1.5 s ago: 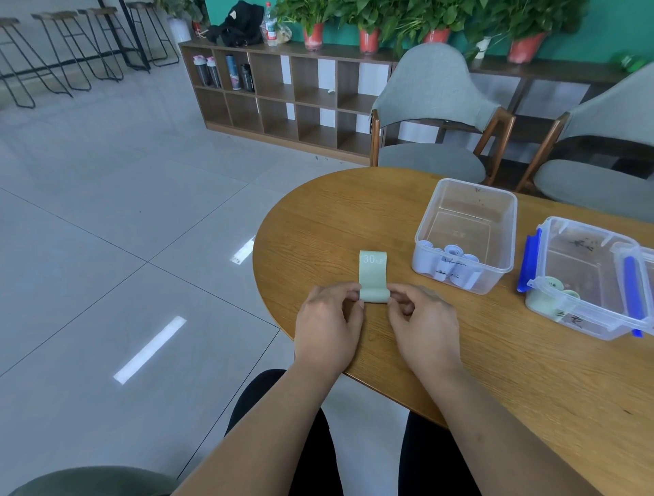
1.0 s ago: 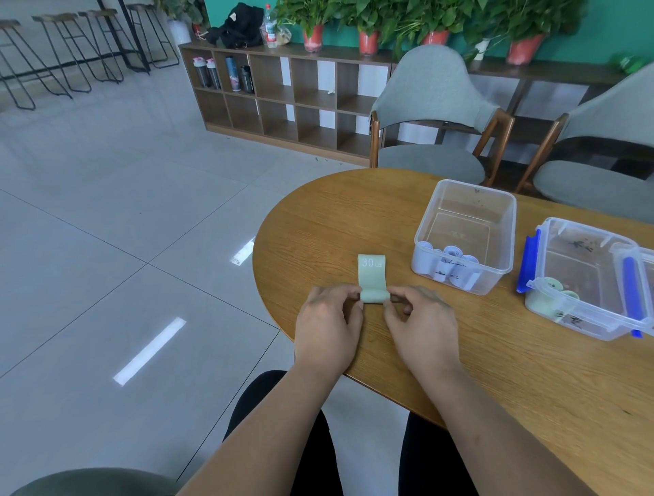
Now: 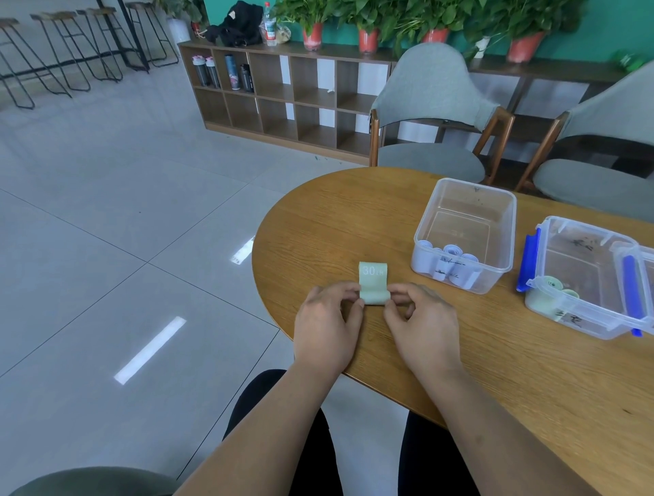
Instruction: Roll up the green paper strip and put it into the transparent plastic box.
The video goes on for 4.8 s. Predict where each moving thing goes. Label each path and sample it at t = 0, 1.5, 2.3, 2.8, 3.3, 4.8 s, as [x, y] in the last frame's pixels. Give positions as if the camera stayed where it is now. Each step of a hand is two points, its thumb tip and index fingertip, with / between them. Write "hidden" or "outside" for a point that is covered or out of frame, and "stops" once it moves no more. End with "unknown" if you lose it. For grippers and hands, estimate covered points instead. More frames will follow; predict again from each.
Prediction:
green paper strip: [374, 285] [374, 292] [374, 294] [374, 291] [373, 288] [448, 309]
left hand: [359, 301]/[359, 286] [359, 300]/[360, 287] [357, 299]/[359, 287] [360, 302]/[362, 281] [363, 298]/[361, 272] [447, 311]/[449, 285]
right hand: [390, 302]/[388, 287] [388, 301]/[388, 288] [387, 300]/[388, 287] [386, 300]/[389, 283] [388, 296]/[388, 281] [461, 309]/[457, 292]

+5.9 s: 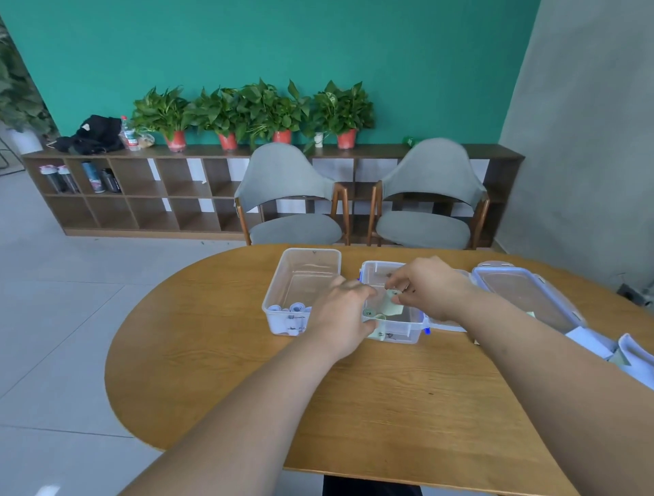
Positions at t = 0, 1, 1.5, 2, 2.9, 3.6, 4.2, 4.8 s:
green paper strip: [390, 304] [388, 320] [386, 320] [386, 321] [385, 321] [393, 323] stops
pale blue paper strip: [591, 342] [591, 342] [591, 342] [591, 342] [591, 342] [591, 342] [581, 344] [572, 346]
left hand: [377, 317]/[374, 289] [372, 323]/[377, 309] [373, 323]/[377, 311] [372, 323]/[378, 310] [368, 321]/[375, 308] [385, 319]/[394, 301] [476, 360]/[483, 335] [534, 385]/[536, 361]
right hand: [395, 295]/[389, 285] [394, 318]/[382, 312] [393, 317]/[384, 311] [391, 316]/[385, 313] [393, 315]/[383, 311] [410, 295]/[399, 295] [509, 335]/[494, 333] [605, 371]/[607, 380]

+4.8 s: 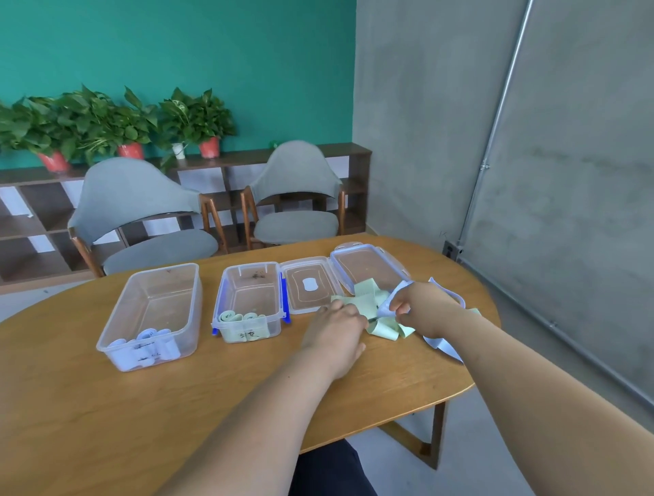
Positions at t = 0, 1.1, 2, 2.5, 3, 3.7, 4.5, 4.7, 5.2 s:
green paper strip: [363, 302] [358, 307] [338, 318] [252, 328] [99, 385] [24, 412] outside outside [55, 434]
pale blue paper strip: [394, 298] [408, 293] [408, 293] [408, 293] [408, 293] hidden hidden hidden hidden
left hand: [365, 337]/[366, 317] [355, 320]/[353, 291] [315, 283]/[319, 279] [225, 293]/[229, 279] [55, 348]/[60, 344] outside outside outside outside
right hand: [410, 310]/[408, 316] [369, 308]/[368, 297] [327, 295]/[328, 283] [238, 296]/[241, 297] [98, 378]/[109, 348] [4, 388]/[26, 366] outside outside [10, 357]/[11, 363]

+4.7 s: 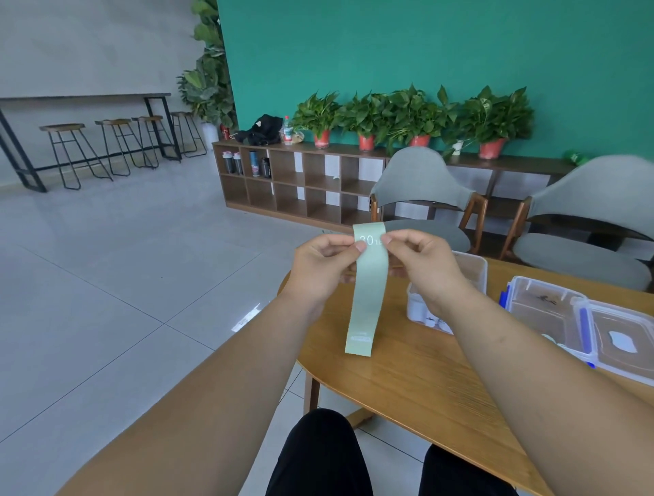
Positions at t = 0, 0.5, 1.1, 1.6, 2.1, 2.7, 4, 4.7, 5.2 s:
green paper strip: [368, 290] [376, 336] [369, 346] [373, 346] [369, 340] [370, 335] stops
left hand: [362, 245]/[358, 243] [363, 278]/[358, 278] [340, 294]/[341, 289] [346, 298]/[341, 287] [343, 299]/[344, 289] [357, 323]/[350, 314] [368, 369]/[369, 344] [371, 388]/[376, 378] [371, 379]/[375, 375]
right hand: [387, 240]/[379, 240] [380, 274]/[377, 277] [373, 290]/[373, 283] [371, 299]/[369, 287] [373, 303]/[370, 290] [388, 327]/[383, 320] [394, 367]/[386, 358] [387, 388]/[388, 384] [388, 382]/[388, 379]

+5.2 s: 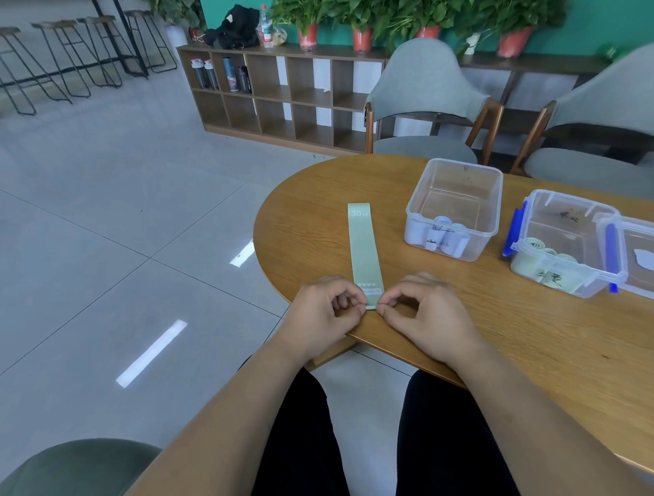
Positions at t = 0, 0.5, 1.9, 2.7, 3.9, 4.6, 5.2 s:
left hand: [362, 308]/[366, 304] [362, 302]/[365, 296] [363, 306]/[366, 297] [362, 298]/[365, 289] stops
right hand: [380, 311]/[381, 308] [386, 308]/[382, 301] [383, 301]/[379, 298] [385, 301]/[382, 294] [384, 300]/[382, 291] [387, 297]/[385, 290] [389, 291]/[384, 288]

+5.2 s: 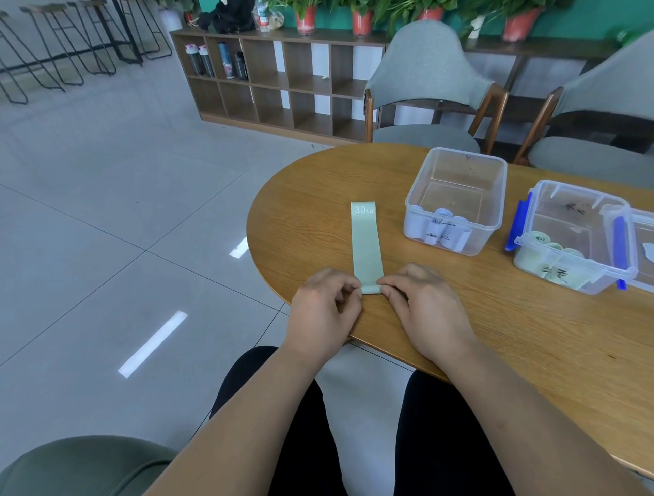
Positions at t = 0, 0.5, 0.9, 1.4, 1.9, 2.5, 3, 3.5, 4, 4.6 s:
left hand: [356, 292]/[358, 289] [358, 291]/[359, 283] [356, 291]/[358, 285] [358, 293]/[360, 280] [359, 291]/[360, 282] [356, 292]/[358, 280] [356, 290]/[358, 282] [355, 290]/[357, 280] [357, 288]/[360, 277] [359, 291]/[361, 274]
right hand: [386, 288]/[381, 284] [387, 291]/[383, 283] [387, 287]/[382, 275] [388, 290]/[384, 282] [387, 293]/[383, 277] [386, 296]/[384, 283] [386, 291]/[385, 278] [388, 292]/[386, 281] [390, 288]/[389, 278] [390, 290]/[389, 272]

